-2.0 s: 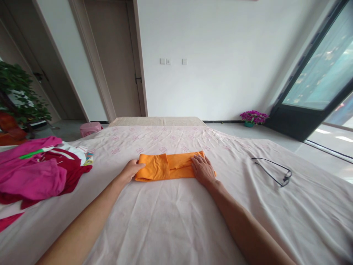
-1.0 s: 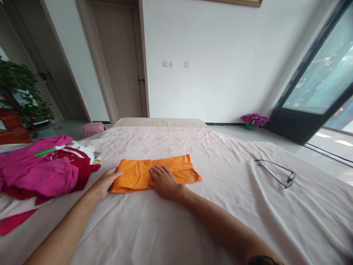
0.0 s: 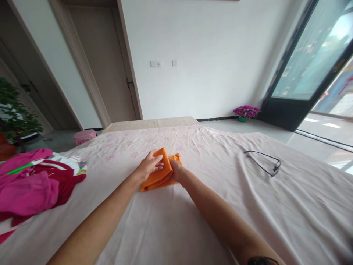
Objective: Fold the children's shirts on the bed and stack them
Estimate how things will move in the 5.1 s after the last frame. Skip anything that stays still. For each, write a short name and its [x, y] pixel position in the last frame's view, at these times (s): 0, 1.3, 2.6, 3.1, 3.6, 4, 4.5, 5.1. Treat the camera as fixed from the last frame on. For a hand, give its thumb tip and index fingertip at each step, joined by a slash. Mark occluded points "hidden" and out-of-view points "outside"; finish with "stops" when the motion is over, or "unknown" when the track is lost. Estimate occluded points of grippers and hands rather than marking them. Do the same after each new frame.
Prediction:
orange children's shirt: [161, 172] [143, 178] [147, 176] [139, 179] [141, 178] [148, 176] [148, 176] [146, 176]
left hand: [162, 155]/[157, 150] [113, 175]/[115, 171] [119, 173]/[120, 173] [96, 169]/[96, 166] [108, 168]/[107, 166] [135, 172]/[135, 169] [132, 167]/[134, 166] [117, 178]/[112, 170]
right hand: [161, 157]/[156, 162] [133, 163]/[130, 164] [149, 175]/[145, 170] [149, 176]/[144, 170] [150, 175]/[144, 170] [154, 172]/[147, 168] [151, 170]/[146, 165] [143, 182]/[140, 172]

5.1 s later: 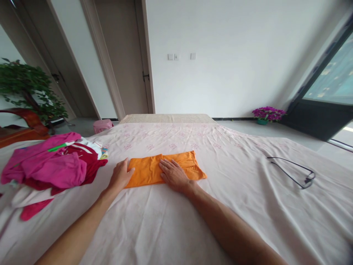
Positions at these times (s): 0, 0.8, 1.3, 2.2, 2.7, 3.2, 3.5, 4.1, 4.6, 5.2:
orange children's shirt: [163, 169] [180, 167] stops
left hand: [136, 167]/[131, 159] [169, 152]/[165, 144] unknown

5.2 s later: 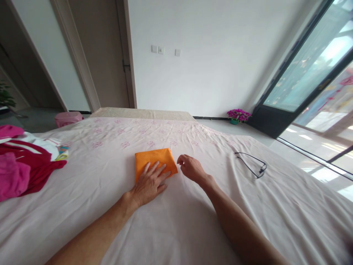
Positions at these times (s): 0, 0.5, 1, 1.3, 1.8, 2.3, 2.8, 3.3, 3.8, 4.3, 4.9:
orange children's shirt: [156, 163] [156, 163] [156, 164] [156, 164] [155, 163] [154, 166] [152, 166] [164, 152] [182, 141] stops
left hand: [166, 184]/[171, 173] [163, 171]/[166, 164] [163, 172]/[167, 163] [163, 172]/[167, 164] [162, 172]/[167, 163] [143, 163]/[146, 156] [122, 164]/[125, 156] [123, 163]/[126, 156] [125, 161]/[128, 154] stops
right hand: [183, 166]/[178, 166] [176, 159]/[174, 159] [167, 151]/[168, 152] [169, 151]/[168, 151] [170, 148]/[170, 145] [165, 155]/[169, 156] [165, 154]/[167, 156] [173, 138]/[173, 140] [190, 134]/[190, 136] [194, 137]/[193, 138] [184, 141]/[185, 137]

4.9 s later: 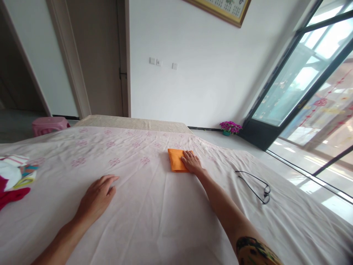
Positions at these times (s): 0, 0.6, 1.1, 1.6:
right hand: [183, 158]/[183, 152] [171, 161]/[171, 154] [189, 157]/[188, 153] [190, 159]/[192, 152]

